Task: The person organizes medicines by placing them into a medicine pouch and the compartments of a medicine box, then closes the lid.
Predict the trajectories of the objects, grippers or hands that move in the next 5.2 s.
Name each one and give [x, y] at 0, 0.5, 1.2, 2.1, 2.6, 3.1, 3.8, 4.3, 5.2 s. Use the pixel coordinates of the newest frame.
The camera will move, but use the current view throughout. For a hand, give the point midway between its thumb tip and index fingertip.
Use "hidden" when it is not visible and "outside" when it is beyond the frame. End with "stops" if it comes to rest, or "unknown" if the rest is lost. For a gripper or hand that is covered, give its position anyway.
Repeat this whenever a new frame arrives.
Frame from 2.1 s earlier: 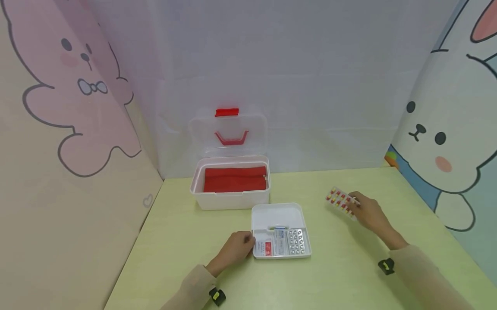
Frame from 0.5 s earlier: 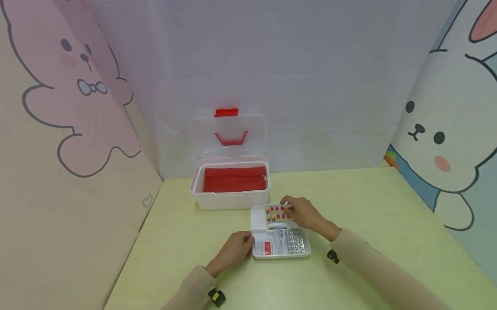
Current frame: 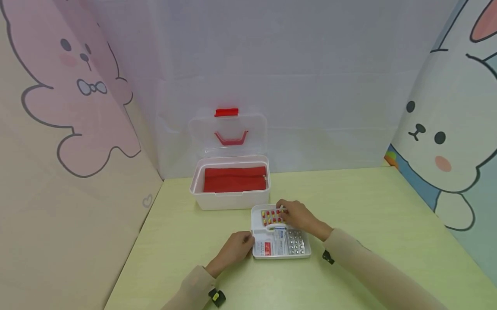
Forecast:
blister pack of red and yellow capsules: [273, 216] [273, 218] [274, 219] [276, 220] [275, 220] [276, 224] [273, 229] [273, 239] [270, 243]
white compartment tray: [280, 232] [280, 232] [280, 232] [280, 233] [281, 233] [286, 235] [286, 238] [288, 242] [285, 243]
left hand: [253, 243] [253, 244] [253, 243] [253, 246] [257, 253] [269, 263] [260, 249] [250, 236] [255, 246]
right hand: [278, 212] [277, 214] [278, 216] [300, 252] [303, 265] [308, 260] [316, 252] [317, 244] [314, 247]

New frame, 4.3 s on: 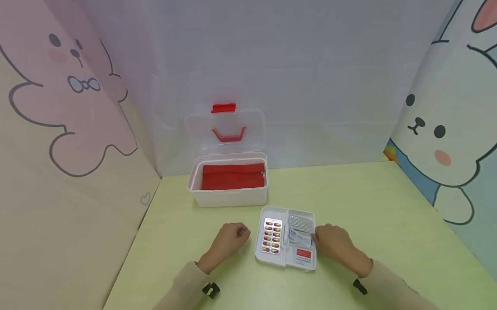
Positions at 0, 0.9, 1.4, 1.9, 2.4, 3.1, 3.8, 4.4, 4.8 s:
blister pack of red and yellow capsules: [272, 236] [269, 240] [265, 243] [254, 239] [234, 216] [209, 181] [201, 167] [202, 171] [203, 173]
white compartment tray: [287, 239] [284, 240] [281, 241] [272, 237] [249, 213] [224, 178] [213, 164] [213, 167] [214, 169]
left hand: [249, 234] [254, 243] [248, 246] [234, 243] [214, 218] [192, 183] [185, 168] [187, 170] [188, 173]
right hand: [316, 241] [313, 244] [311, 243] [304, 238] [282, 214] [256, 178] [238, 166] stops

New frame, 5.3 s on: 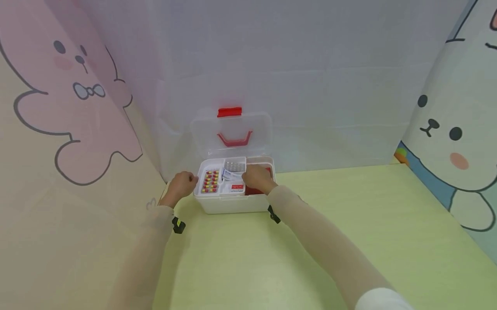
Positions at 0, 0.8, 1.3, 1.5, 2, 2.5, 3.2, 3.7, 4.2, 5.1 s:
blister pack of red and yellow capsules: [210, 181] [211, 183] [211, 183] [210, 183] [210, 183] [210, 183] [210, 183] [215, 186] [218, 186] [222, 182]
white compartment tray: [221, 177] [222, 179] [222, 180] [222, 180] [222, 179] [222, 179] [222, 179] [227, 181] [230, 181] [234, 178]
white medicine box with clear lid and red handle: [235, 193] [235, 193] [235, 193] [235, 193] [235, 193] [237, 190] [237, 190] [241, 192] [243, 192] [248, 187]
right hand: [243, 173] [243, 176] [243, 173] [244, 176] [268, 162] [272, 165] [273, 169] [278, 171] [280, 171] [283, 168]

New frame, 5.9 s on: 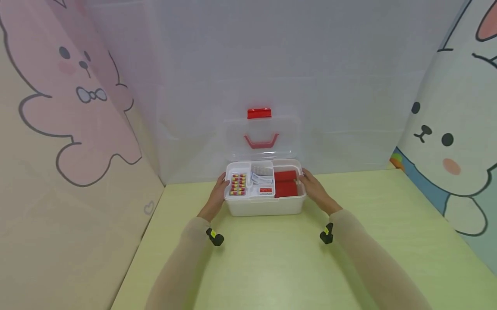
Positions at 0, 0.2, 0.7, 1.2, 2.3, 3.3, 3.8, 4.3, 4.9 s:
blister pack of red and yellow capsules: [238, 184] [243, 184] [253, 184] stops
white compartment tray: [251, 180] [256, 180] [266, 180] stops
white medicine box with clear lid and red handle: [266, 189] [270, 189] [281, 189] stops
left hand: [226, 177] [231, 176] [241, 176] [241, 176] unknown

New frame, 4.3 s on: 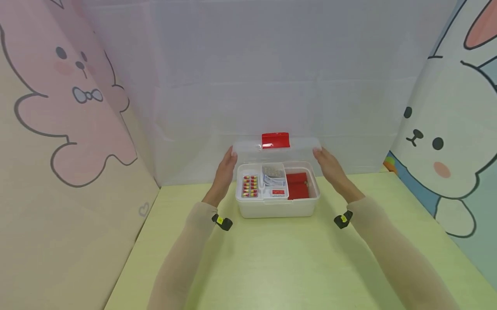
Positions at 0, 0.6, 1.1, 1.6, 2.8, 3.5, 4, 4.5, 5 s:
blister pack of red and yellow capsules: [250, 186] [250, 186] [250, 186] [250, 186] [250, 197] [250, 204] stops
white compartment tray: [262, 182] [262, 182] [262, 182] [262, 182] [263, 194] [264, 199] stops
white medicine box with clear lid and red handle: [277, 190] [277, 190] [277, 190] [277, 188] [280, 199] [282, 206] stops
left hand: [233, 149] [235, 163] [237, 176] [238, 184] [240, 201] [241, 210] [242, 214] [242, 212] [238, 201]
right hand: [315, 146] [316, 160] [314, 174] [313, 183] [317, 199] [321, 207] [319, 210] [317, 202] [292, 195]

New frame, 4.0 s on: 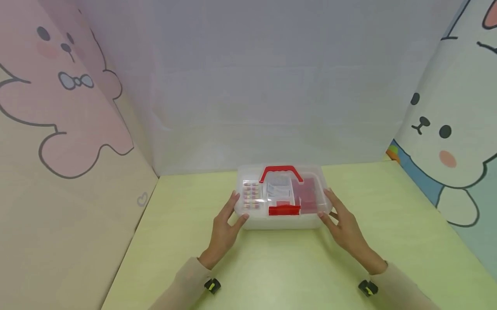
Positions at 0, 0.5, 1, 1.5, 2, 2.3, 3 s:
left hand: [243, 206] [242, 204] [239, 192] stops
right hand: [322, 202] [319, 194] [294, 187] [293, 196] [293, 206] stops

